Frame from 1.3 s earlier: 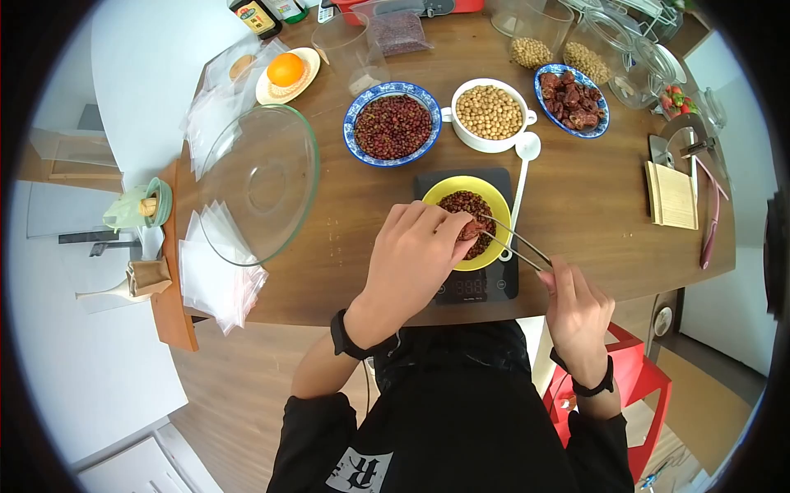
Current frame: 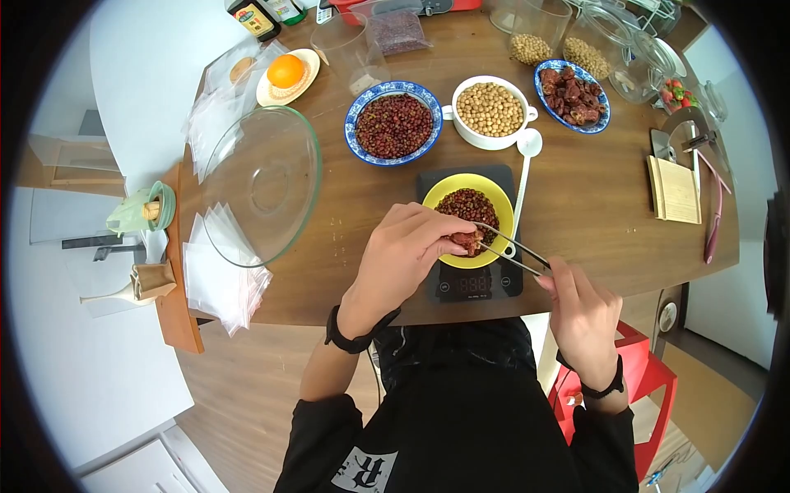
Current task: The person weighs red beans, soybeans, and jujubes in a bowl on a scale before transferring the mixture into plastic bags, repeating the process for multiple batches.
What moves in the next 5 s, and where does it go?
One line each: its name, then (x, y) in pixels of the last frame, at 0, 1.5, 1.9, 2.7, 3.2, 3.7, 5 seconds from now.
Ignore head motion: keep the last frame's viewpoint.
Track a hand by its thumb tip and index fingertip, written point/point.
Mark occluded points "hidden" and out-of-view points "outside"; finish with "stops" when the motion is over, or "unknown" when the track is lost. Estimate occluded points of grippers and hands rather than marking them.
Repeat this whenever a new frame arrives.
yellow bowl: (468, 219) (468, 219) (468, 219) (388, 188) (354, 107) (353, 97) (344, 76)
metal tweezers: (515, 250) (585, 240) (582, 245) (547, 233) (544, 241) (541, 240) (536, 241)
dried red jujube: (467, 240) (576, 101) hidden hidden hidden hidden hidden
left hand: (453, 241)/(463, 221) (584, 118)/(558, 100) (447, 154)/(418, 118) (360, 209)/(354, 170) (333, 128)/(307, 89) (336, 122)/(314, 69) (321, 109)/(310, 53)
right hand: (546, 276)/(555, 259) (600, 270)/(594, 258) (589, 277)/(596, 251) (562, 275)/(566, 246) (561, 280)/(565, 252) (558, 278)/(562, 251) (546, 274)/(555, 268)

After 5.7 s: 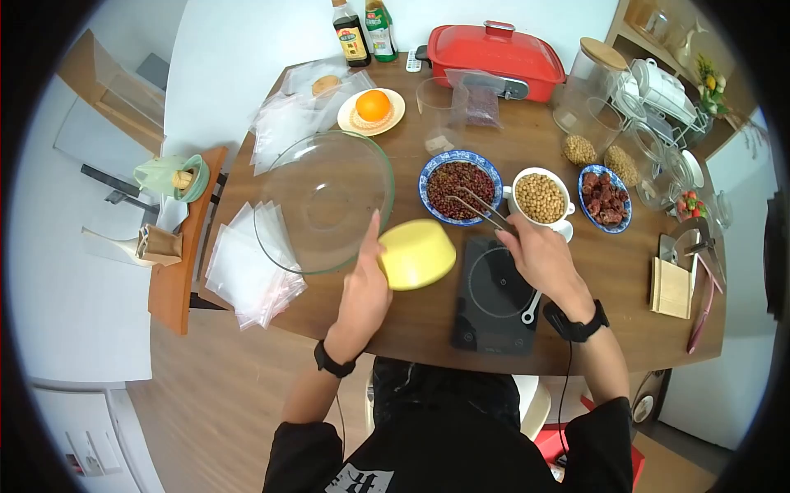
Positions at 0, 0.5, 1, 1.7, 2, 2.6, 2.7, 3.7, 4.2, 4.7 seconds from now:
yellow bowl: (416, 254) (412, 280) (406, 273) (481, 291) (496, 297) (503, 288) stops
metal tweezers: (485, 211) (469, 200) (456, 194) (550, 306) (589, 321) (608, 305) (605, 302) (589, 305) stops
white long-handled spoon: (535, 299) (535, 299) (535, 299) (535, 299) (535, 299) (535, 299) (535, 299) (548, 266) (562, 277) (562, 243)
left hand: (379, 267)/(372, 221) (384, 287)/(386, 266) (381, 285)/(389, 260) (450, 297)/(455, 267) (465, 295)/(468, 276) (468, 293)/(457, 267) (461, 305)/(450, 274) (463, 341)/(461, 297) stops
right hand: (504, 233)/(514, 227) (504, 229)/(511, 222) (518, 226)/(525, 219) (555, 301)/(566, 304) (572, 316)/(582, 329) (593, 307)/(604, 314) (593, 305)/(604, 312) (549, 298)/(543, 284) (567, 306)/(563, 298) (574, 260)/(572, 248)

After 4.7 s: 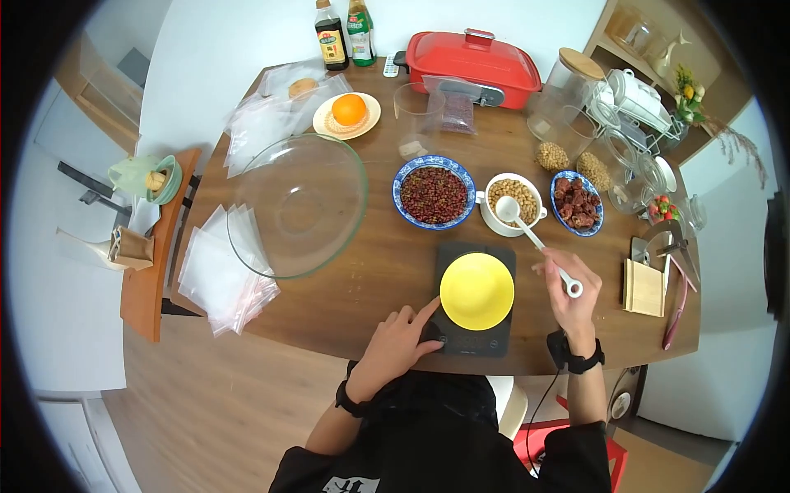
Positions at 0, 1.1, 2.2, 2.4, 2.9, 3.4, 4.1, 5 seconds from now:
white long-handled spoon: (538, 244) (472, 238) (539, 202) (574, 234) (552, 233) (551, 234) (554, 232) (555, 222)
right hand: (548, 262)/(546, 250) (500, 254)/(488, 241) (564, 216)/(551, 203) (591, 256)/(584, 239) (567, 251)/(562, 236) (568, 245)/(559, 235) (578, 241)/(564, 232) (588, 245)/(575, 232)

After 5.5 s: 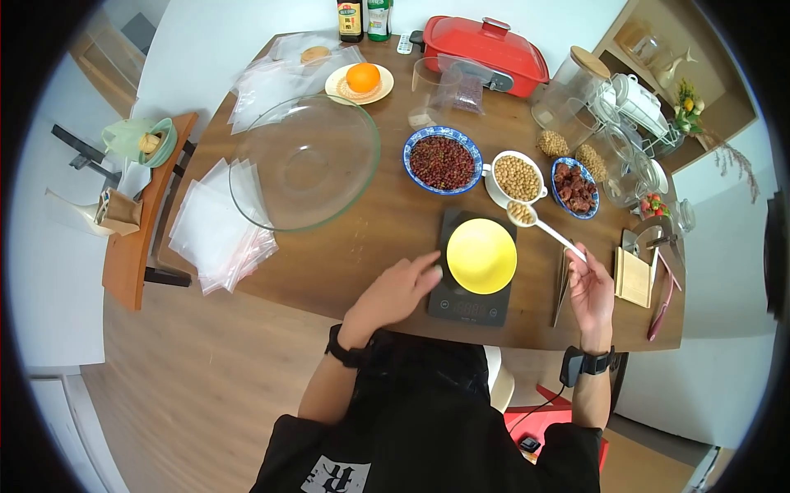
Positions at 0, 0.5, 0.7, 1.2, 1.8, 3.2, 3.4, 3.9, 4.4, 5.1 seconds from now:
white long-handled spoon: (553, 233) (526, 279) (524, 277) (562, 211) (551, 190) (554, 200) (556, 201) (557, 198) (562, 205) (528, 268)
left hand: (437, 279)/(437, 252) (457, 236)/(447, 233) (453, 237)/(446, 233) (454, 240)/(447, 235) (456, 243)/(445, 239) unknown
right hand: (593, 254)/(578, 242) (555, 294)/(544, 282) (545, 300)/(538, 288) (586, 237)/(578, 223) (567, 201)/(560, 195) (579, 213)/(568, 206) (580, 214)/(569, 206) (585, 216)/(574, 207) (593, 222)/(581, 212) (559, 283)/(547, 273)

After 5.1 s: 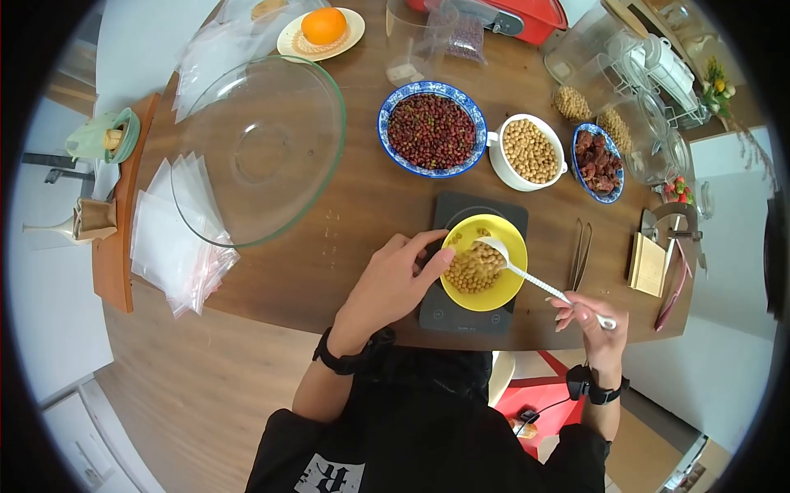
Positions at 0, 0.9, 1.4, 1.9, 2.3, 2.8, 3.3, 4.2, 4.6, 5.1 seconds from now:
white long-handled spoon: (543, 285) (588, 207) (576, 193) (585, 195) (552, 285) (541, 204) (509, 161) (509, 148) (511, 141) (546, 178)
right hand: (579, 309)/(566, 294) (616, 237)/(608, 217) (607, 215)/(593, 200) (622, 227)/(609, 211) (594, 300)/(580, 288) (578, 238)/(564, 217) (534, 180)/(521, 161) (549, 160)/(528, 151) (557, 156)/(534, 147) (601, 199)/(578, 186)

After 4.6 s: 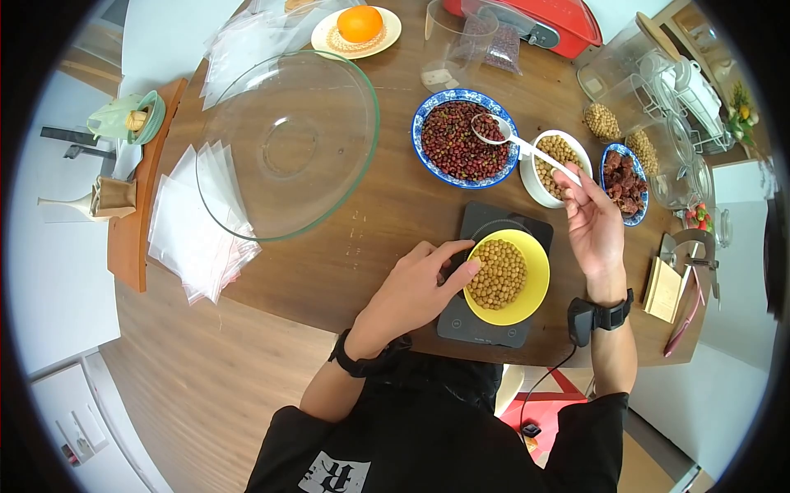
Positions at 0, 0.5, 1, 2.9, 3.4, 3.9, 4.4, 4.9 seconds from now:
white long-handled spoon: (543, 157) (574, 198) (573, 312) (536, 172) (545, 165) (589, 290) (555, 319) (574, 303)
right hand: (587, 176)/(565, 165) (627, 223)/(605, 208) (606, 346)/(597, 329) (570, 185)/(550, 172) (597, 195)/(573, 179) (637, 315)/(622, 301) (580, 361)/(578, 346) (591, 352)/(588, 334)

